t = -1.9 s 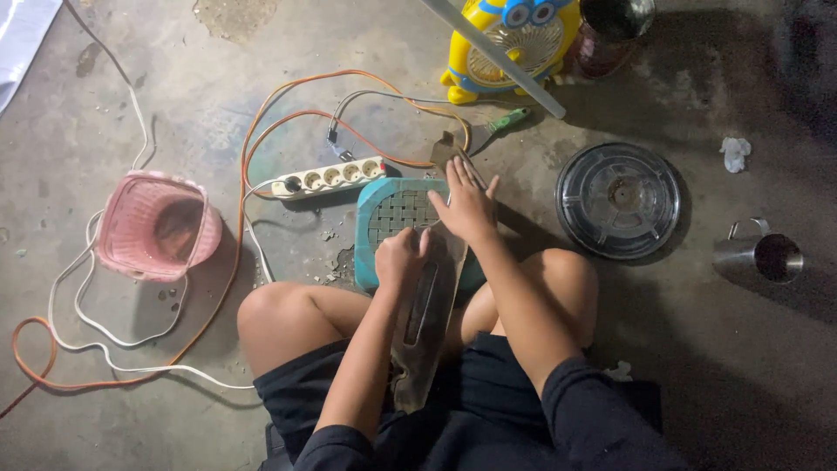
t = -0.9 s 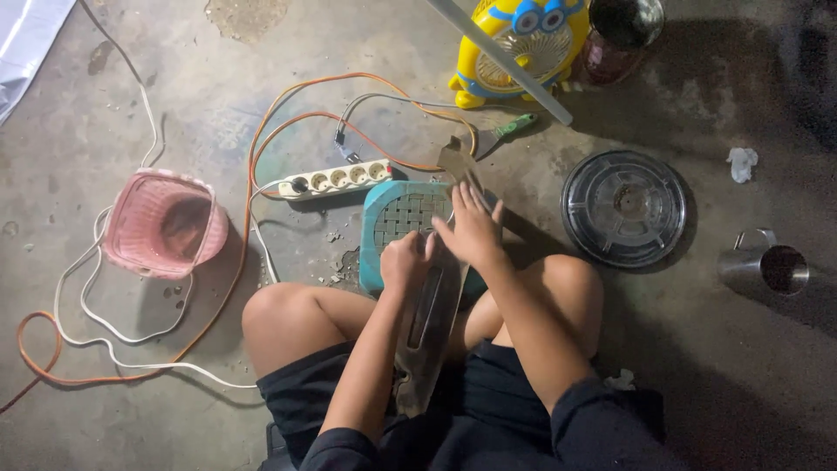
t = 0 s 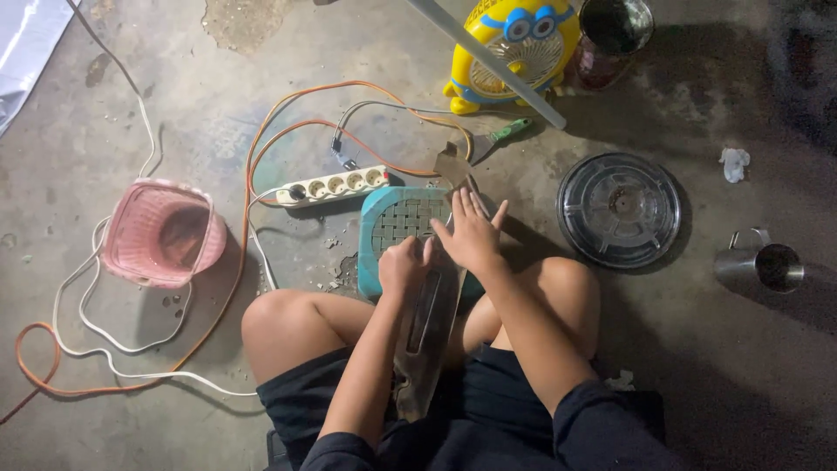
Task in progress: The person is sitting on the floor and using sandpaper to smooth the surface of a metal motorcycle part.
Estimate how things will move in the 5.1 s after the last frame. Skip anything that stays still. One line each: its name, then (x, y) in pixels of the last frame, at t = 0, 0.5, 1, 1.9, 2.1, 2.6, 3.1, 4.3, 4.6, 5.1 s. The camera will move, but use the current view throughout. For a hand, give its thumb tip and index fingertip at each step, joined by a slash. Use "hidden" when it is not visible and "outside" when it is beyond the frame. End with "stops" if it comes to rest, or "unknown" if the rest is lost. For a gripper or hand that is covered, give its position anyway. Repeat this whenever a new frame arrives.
small dark piece of sandpaper: (471, 205) (471, 197) (469, 184) (468, 186) (472, 209) (463, 173) (472, 221) (478, 184) (476, 182) (474, 192)
right hand: (435, 215)/(456, 191) (435, 210)/(456, 184) (433, 200)/(454, 173) (432, 200)/(455, 175) (434, 219)/(460, 195) (431, 190)/(443, 161) (430, 231)/(462, 211) (438, 199)/(462, 171) (441, 201)/(461, 172) (438, 202)/(464, 180)

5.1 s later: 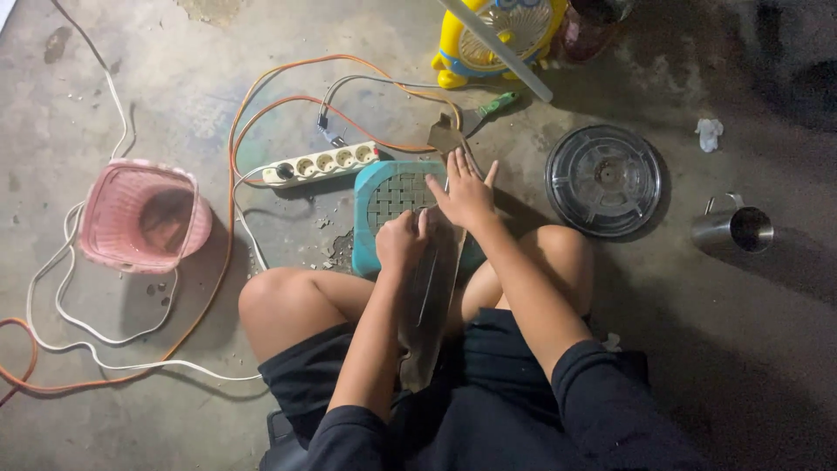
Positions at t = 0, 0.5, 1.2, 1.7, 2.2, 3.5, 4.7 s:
small dark piece of sandpaper: (463, 167) (461, 169) (459, 196) (456, 166) (455, 167) (457, 179) (456, 172)
right hand: (428, 178)/(452, 156) (425, 180)/(449, 158) (424, 207)/(446, 185) (422, 174)/(444, 154) (420, 182)/(445, 163) (418, 189)/(444, 173) (420, 184)/(442, 164)

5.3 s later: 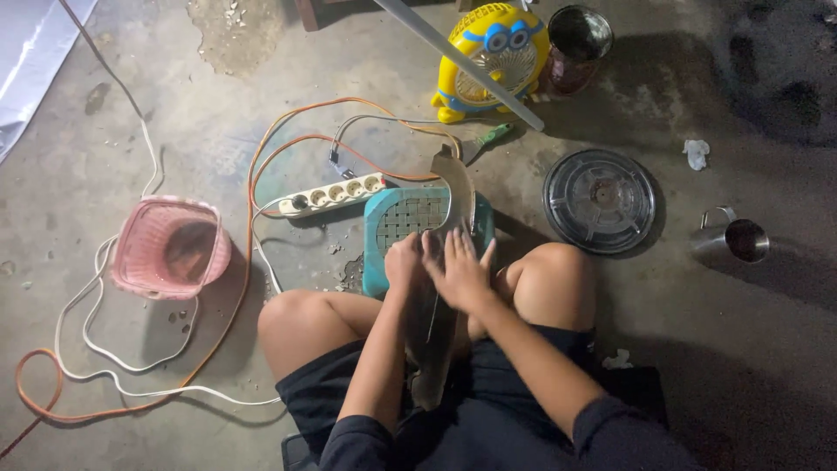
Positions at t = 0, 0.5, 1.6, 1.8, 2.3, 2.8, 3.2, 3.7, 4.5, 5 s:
small dark piece of sandpaper: (458, 241) (459, 244) (459, 234) (463, 195) (459, 249) (465, 190) (462, 247) (465, 192) (459, 184) (463, 215)
right hand: (424, 255)/(451, 235) (424, 264)/(450, 240) (426, 249)/(451, 230) (432, 202)/(453, 187) (425, 265)/(450, 245) (432, 201)/(454, 184) (428, 268)/(452, 246) (432, 213)/(454, 188) (430, 208)/(446, 181) (433, 229)/(452, 211)

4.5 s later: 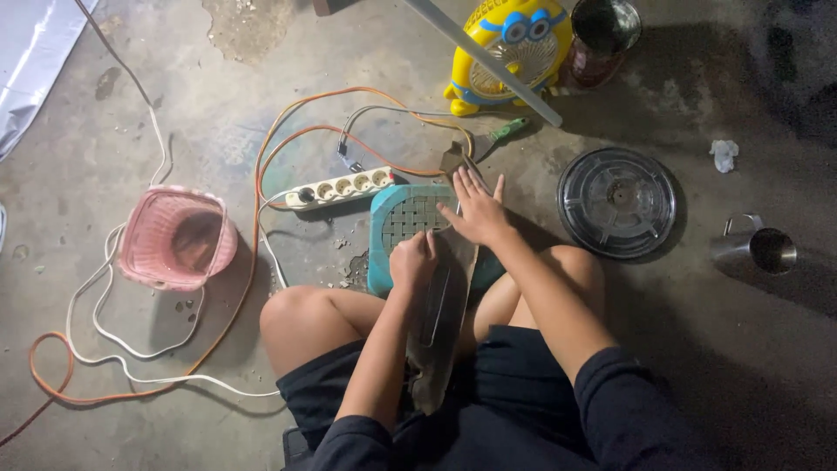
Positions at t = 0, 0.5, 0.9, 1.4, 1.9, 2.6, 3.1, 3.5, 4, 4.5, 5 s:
small dark piece of sandpaper: (469, 181) (473, 214) (478, 199) (471, 218) (474, 219) (475, 188) (475, 204) (474, 215) (477, 179) (474, 220) (472, 209)
right hand: (437, 206)/(456, 176) (439, 229)/(461, 209) (441, 214)/(464, 190) (435, 240)/(461, 213) (438, 241)/(463, 217) (445, 202)/(463, 182) (443, 219)/(467, 196) (444, 234)/(465, 211) (444, 196)/(467, 171) (440, 239)/(463, 213) (439, 229)/(461, 204)

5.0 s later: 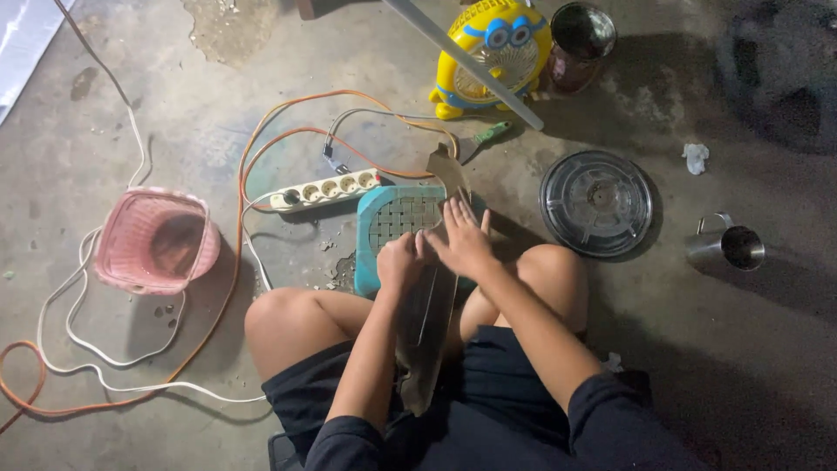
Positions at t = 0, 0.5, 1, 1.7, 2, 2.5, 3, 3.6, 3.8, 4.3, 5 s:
small dark piece of sandpaper: (458, 211) (455, 217) (458, 212) (455, 197) (454, 204) (453, 190) (451, 189) (459, 186) (454, 225) (450, 177) (461, 202)
right hand: (426, 230)/(446, 206) (423, 234)/(442, 212) (424, 232)/(447, 207) (424, 213)/(445, 191) (419, 218)/(442, 197) (420, 204)/(445, 184) (420, 200)/(438, 181) (421, 208)/(446, 180) (419, 245)/(447, 217) (427, 207)/(435, 171) (428, 224)/(448, 194)

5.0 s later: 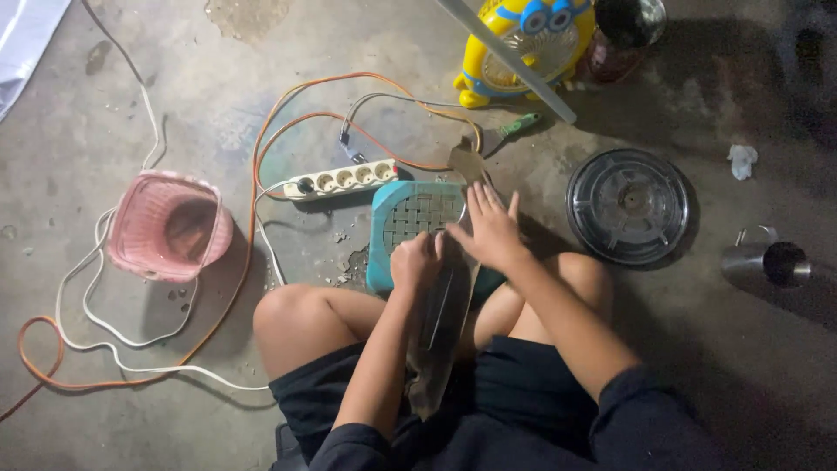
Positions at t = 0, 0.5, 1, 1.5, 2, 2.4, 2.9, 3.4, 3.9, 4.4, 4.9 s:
small dark piece of sandpaper: (484, 198) (482, 192) (475, 169) (478, 179) (482, 199) (480, 198) (483, 188) (478, 172) (480, 186) (482, 196) (478, 176)
right hand: (447, 220)/(471, 188) (448, 210)/(467, 181) (444, 193)/(462, 166) (448, 203)/(465, 176) (450, 216)/(468, 189) (450, 216)/(467, 187) (447, 206)/(469, 177) (444, 192)/(467, 165) (446, 207)/(467, 180) (445, 212)/(469, 185) (445, 197)/(468, 169)

